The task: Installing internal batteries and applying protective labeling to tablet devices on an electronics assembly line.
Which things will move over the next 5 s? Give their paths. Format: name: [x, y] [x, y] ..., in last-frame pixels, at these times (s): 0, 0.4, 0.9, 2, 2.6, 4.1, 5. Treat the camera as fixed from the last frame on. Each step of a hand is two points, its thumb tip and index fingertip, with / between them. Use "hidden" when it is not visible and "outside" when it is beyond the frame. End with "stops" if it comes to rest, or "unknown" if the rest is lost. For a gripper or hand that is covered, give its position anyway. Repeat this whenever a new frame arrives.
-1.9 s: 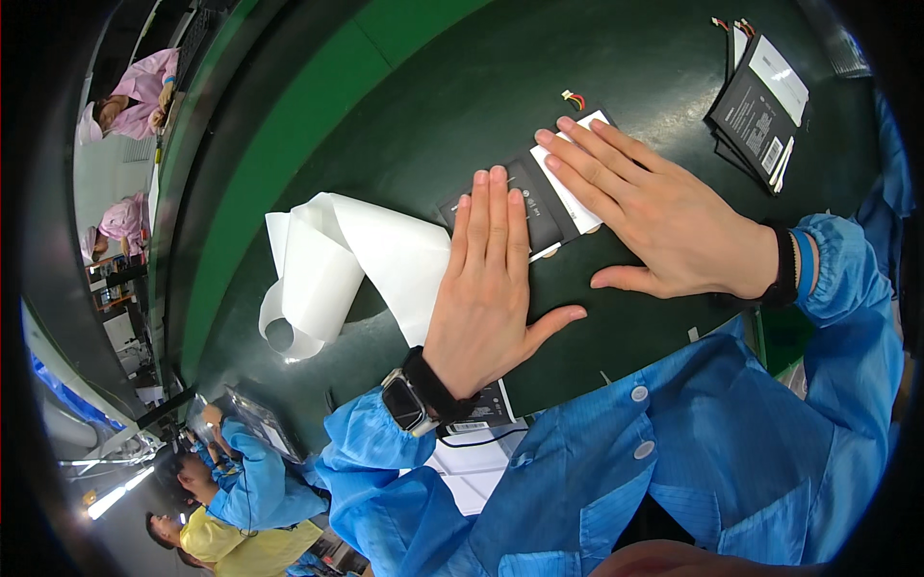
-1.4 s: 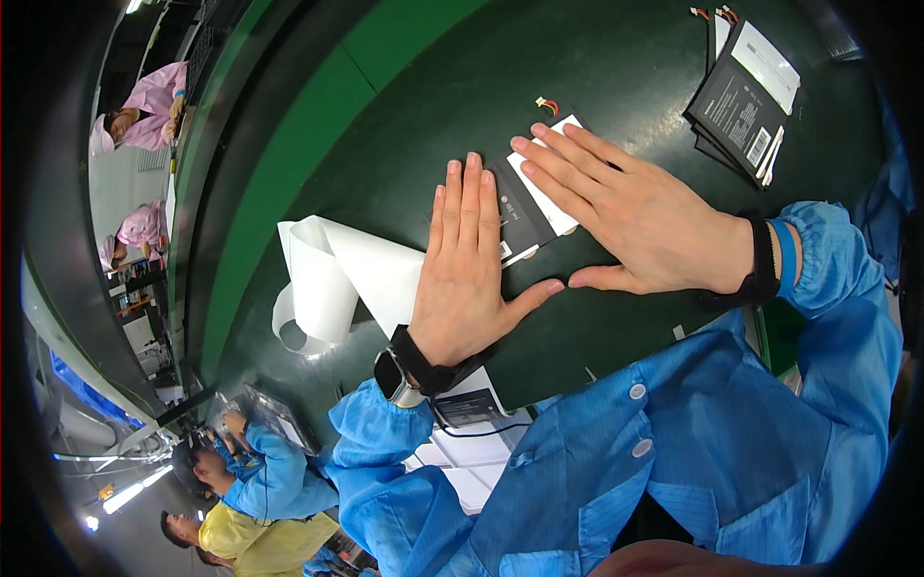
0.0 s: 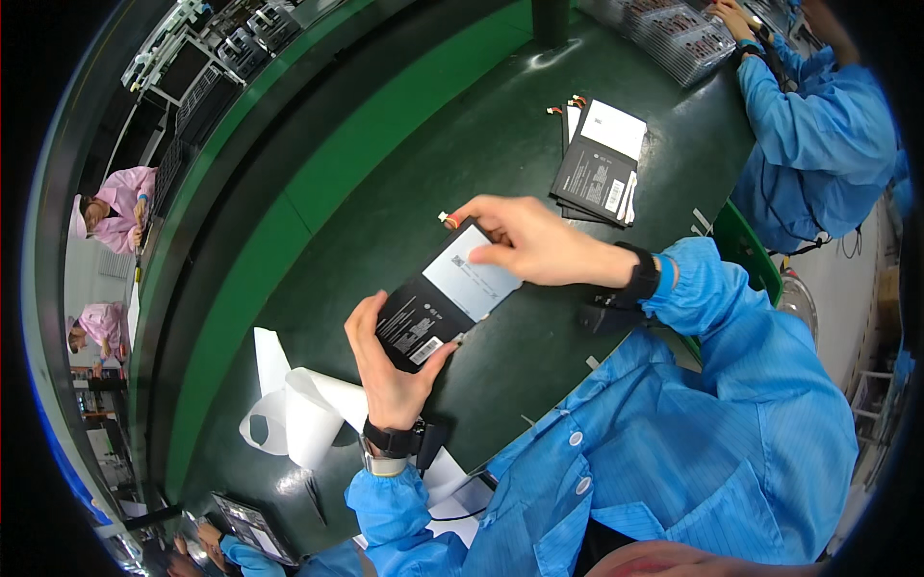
flat black and white battery pack with wire connector: [445, 296] [612, 150] [598, 161] stops
flat black and white battery pack with wire connector: hidden hidden hidden [399, 547] [298, 552] [443, 303] [443, 303]
black printed barcode label: hidden hidden hidden hidden hidden [392, 452] [376, 436]
long white label backing strip: [323, 407] [323, 407] [323, 407] [323, 407] [323, 407] [328, 412] [353, 451]
left hand: [442, 343]/[381, 291] [412, 331]/[388, 290] [401, 313]/[396, 289] [400, 545]/[391, 553] [294, 563]/[276, 548] [360, 446]/[303, 433] [359, 433]/[336, 436]
right hand: [474, 253]/[456, 207] [616, 82]/[608, 83] [523, 266]/[499, 258] [485, 460]/[441, 452] [470, 449]/[443, 442] [411, 433]/[374, 393] [387, 416]/[366, 399]

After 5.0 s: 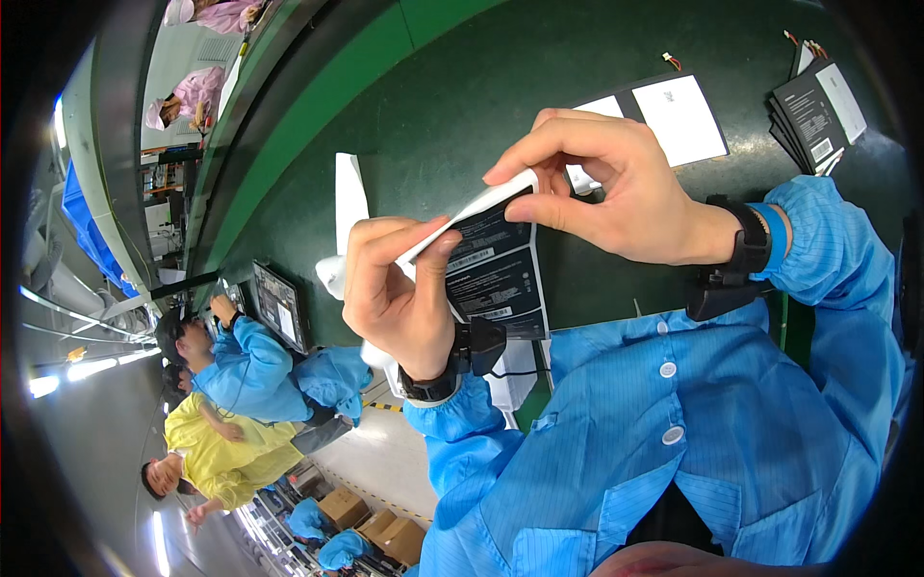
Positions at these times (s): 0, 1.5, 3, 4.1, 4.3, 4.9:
black printed barcode label: [484, 239] [647, 162] [616, 158] stops
long white label backing strip: [440, 248] [473, 231] [423, 216] stops
left hand: [461, 229]/[432, 221] [461, 182]/[494, 159] [536, 229]/[564, 181] [536, 232]/[573, 183] [531, 234]/[575, 187] [533, 229]/[581, 180]
right hand: [513, 219]/[498, 187] [656, 99]/[658, 107] [633, 120]/[642, 126] stops

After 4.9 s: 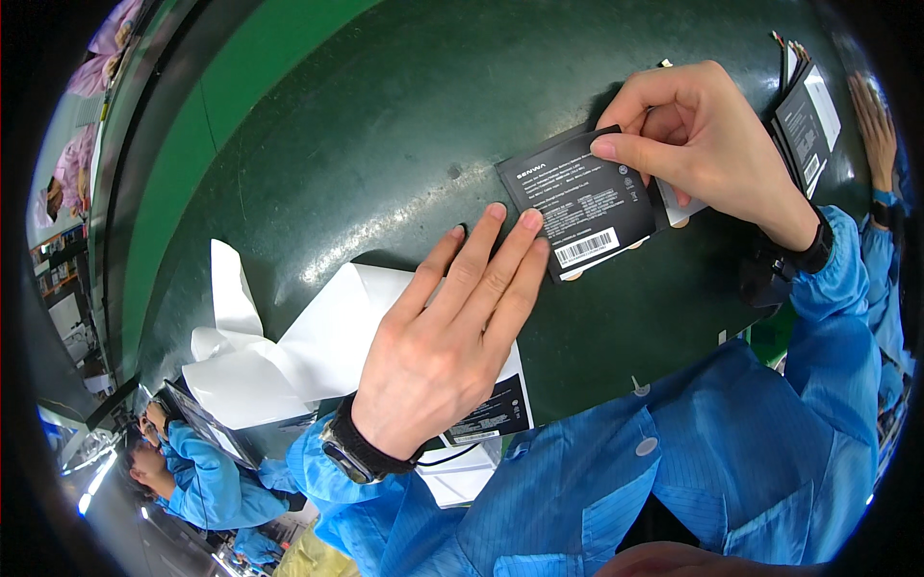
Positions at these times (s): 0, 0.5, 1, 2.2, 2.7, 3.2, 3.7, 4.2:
flat black and white battery pack with wire connector: [619, 185] [619, 185] [619, 185] [619, 185] [634, 173] [622, 164] [624, 162] [652, 166]
black printed barcode label: [580, 201] [579, 199] [574, 199] [574, 199] [573, 191] [574, 193] [580, 194] [605, 191]
left hand: [481, 313]/[536, 242] [485, 318]/[537, 243] [483, 321]/[533, 245] [485, 317]/[525, 236] [485, 300]/[505, 181] [513, 324]/[561, 224] [524, 336]/[583, 254] [519, 330]/[567, 249]
right hand: [600, 149]/[610, 149] [604, 121]/[622, 132] [654, 103]/[641, 23] [612, 300]/[584, 144] [596, 358]/[544, 224] [630, 297]/[620, 152] [718, 150]/[718, 82] [695, 128]/[684, 131]

